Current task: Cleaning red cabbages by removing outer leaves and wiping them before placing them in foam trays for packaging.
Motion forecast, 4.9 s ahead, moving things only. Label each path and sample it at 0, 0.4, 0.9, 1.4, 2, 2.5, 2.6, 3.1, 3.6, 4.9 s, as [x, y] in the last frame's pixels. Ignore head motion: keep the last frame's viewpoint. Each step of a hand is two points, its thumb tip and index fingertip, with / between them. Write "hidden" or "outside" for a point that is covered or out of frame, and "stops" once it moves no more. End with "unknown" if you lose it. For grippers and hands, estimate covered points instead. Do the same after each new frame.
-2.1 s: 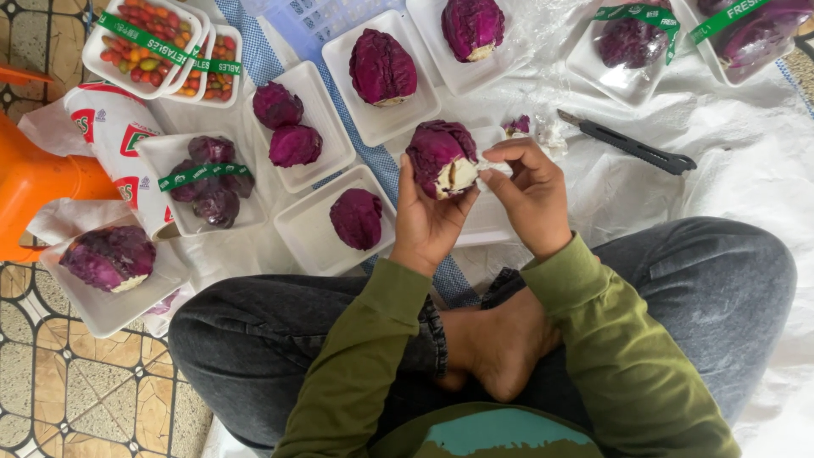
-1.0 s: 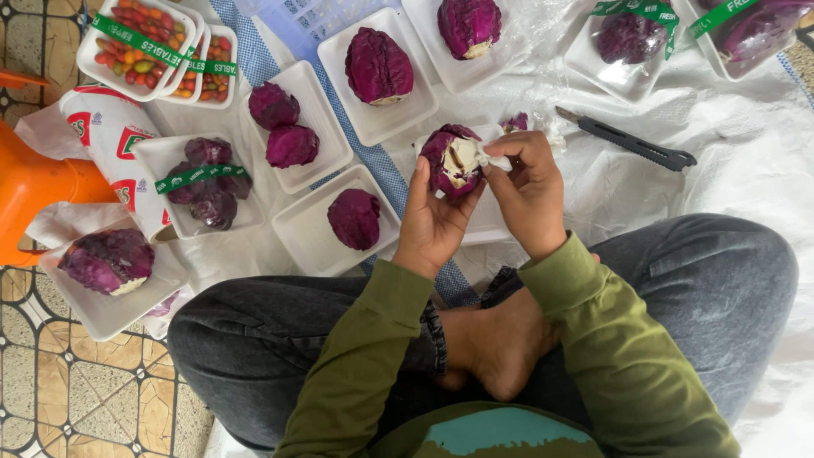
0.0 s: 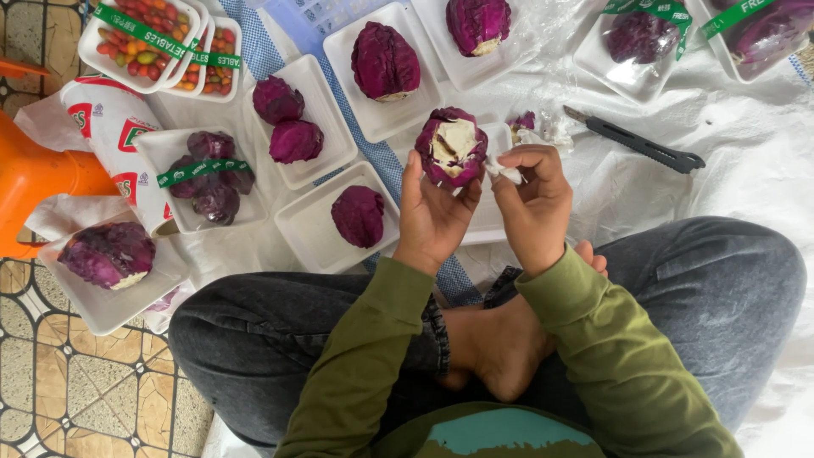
red cabbage: [452, 149] [449, 142] [426, 140] [441, 139] [464, 154] [457, 151] [457, 152] [457, 150] [456, 153] [463, 158]
crumpled white tissue: [505, 172] [501, 174] [521, 163] [542, 151] stops
black utility knife: [636, 142] [636, 142] [636, 142] [636, 142] [614, 127] [541, 182] [547, 190] [530, 202] [540, 200] hidden
left hand: [405, 147]/[444, 144] [432, 166]/[431, 132] [411, 159]/[414, 133] [423, 167]/[429, 137] [453, 198]/[459, 130] [464, 198]/[429, 131] [465, 200]/[427, 132] [466, 201]/[427, 134] [466, 201]/[427, 133] [469, 209]/[440, 135]
right hand: [497, 175]/[504, 165] [488, 176]/[500, 164] [507, 176]/[504, 158] [587, 149]/[586, 124] [622, 132]/[617, 107] [549, 188]/[536, 144] [547, 197]/[537, 143] [512, 213]/[520, 149] [503, 212]/[514, 148] [516, 201]/[517, 146]

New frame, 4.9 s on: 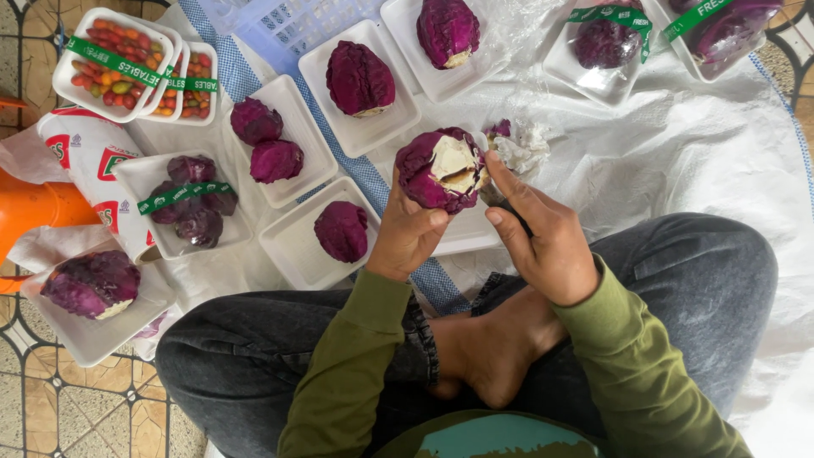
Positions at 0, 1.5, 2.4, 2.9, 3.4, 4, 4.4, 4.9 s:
crumpled white tissue: [519, 154] [519, 154] [519, 154] [508, 166] [498, 171] [520, 191] [471, 176] [483, 174]
black utility knife: [509, 211] [553, 190] [565, 144] [575, 173] stops
left hand: [450, 218]/[417, 148] [424, 207]/[435, 148] [413, 205]/[436, 152] [416, 198]/[428, 148] [438, 199]/[414, 149] [441, 193]/[409, 152] [459, 198]/[418, 148] [473, 203]/[415, 148]
right hand: [491, 209]/[488, 156] [531, 149]/[520, 139] [526, 164]/[530, 158] [518, 167]/[521, 157] [490, 179]/[497, 138] [524, 166]/[527, 159] [481, 177]/[478, 158] [485, 177]/[482, 164]

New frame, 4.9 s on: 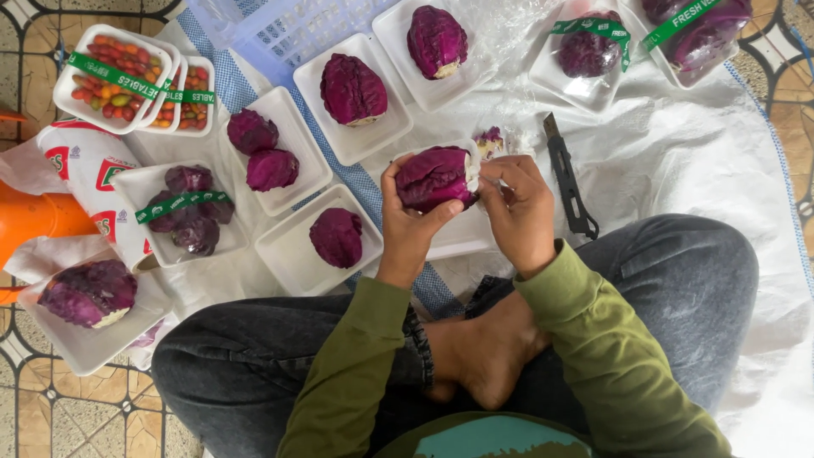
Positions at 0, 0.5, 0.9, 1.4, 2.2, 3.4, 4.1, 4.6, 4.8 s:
red cabbage: [435, 179] [436, 179] [430, 178] [432, 179] [459, 196] [440, 185] [449, 188] [438, 182] [449, 187]
crumpled white tissue: [474, 172] [479, 178] [472, 187] [485, 169] [493, 159] [481, 171] [478, 187] [486, 173] [478, 183]
left hand: [467, 207]/[411, 154] [473, 208]/[411, 155] [468, 203]/[402, 155] [469, 203]/[407, 154] [488, 223]/[448, 167] [455, 197]/[416, 152] [474, 218]/[432, 152] [463, 206]/[418, 141] [476, 221]/[438, 150]
right hand: [479, 181]/[475, 169] [484, 182]/[486, 179] [471, 191]/[478, 185] [477, 177]/[484, 159] [499, 158]/[494, 155] [473, 169]/[474, 172] [457, 185]/[464, 182] [477, 174]/[482, 161] [466, 184]/[471, 162]

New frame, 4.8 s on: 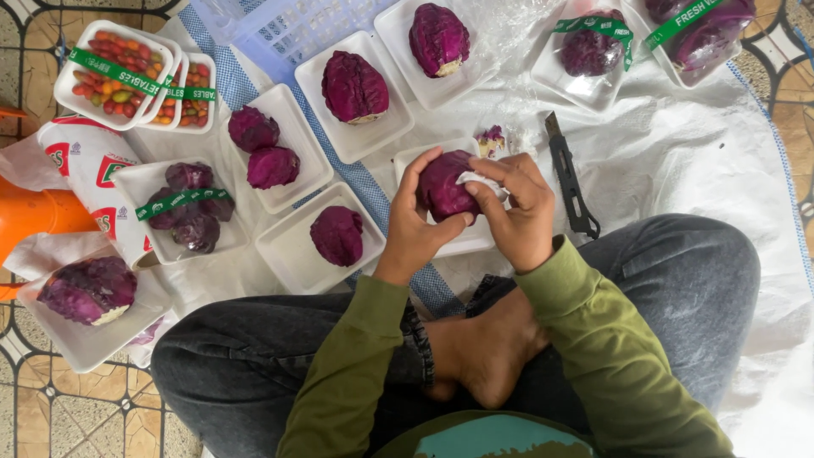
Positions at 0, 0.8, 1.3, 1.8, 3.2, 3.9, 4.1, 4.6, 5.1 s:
red cabbage: [452, 186] [440, 179] [452, 186] [443, 182] [431, 175] [426, 187] [437, 193] stops
crumpled white tissue: [481, 182] [472, 178] [466, 186] [471, 183] [462, 182] [450, 187] [453, 187] [453, 187] [464, 185]
left hand: [478, 220]/[441, 149] [468, 209]/[429, 143] [476, 210]/[445, 148] [471, 205]/[434, 144] [434, 177]/[405, 132] [419, 174]/[410, 141] [439, 183]/[426, 148] [436, 179]/[423, 144] [442, 180]/[432, 146]
right hand: [469, 183]/[474, 161] [472, 182]/[480, 181] [464, 190]/[463, 194] [464, 184]/[465, 188] [466, 184]/[462, 180] [458, 195]/[460, 184] [460, 189]/[457, 184] [458, 189]/[454, 182] [472, 180]/[470, 178]

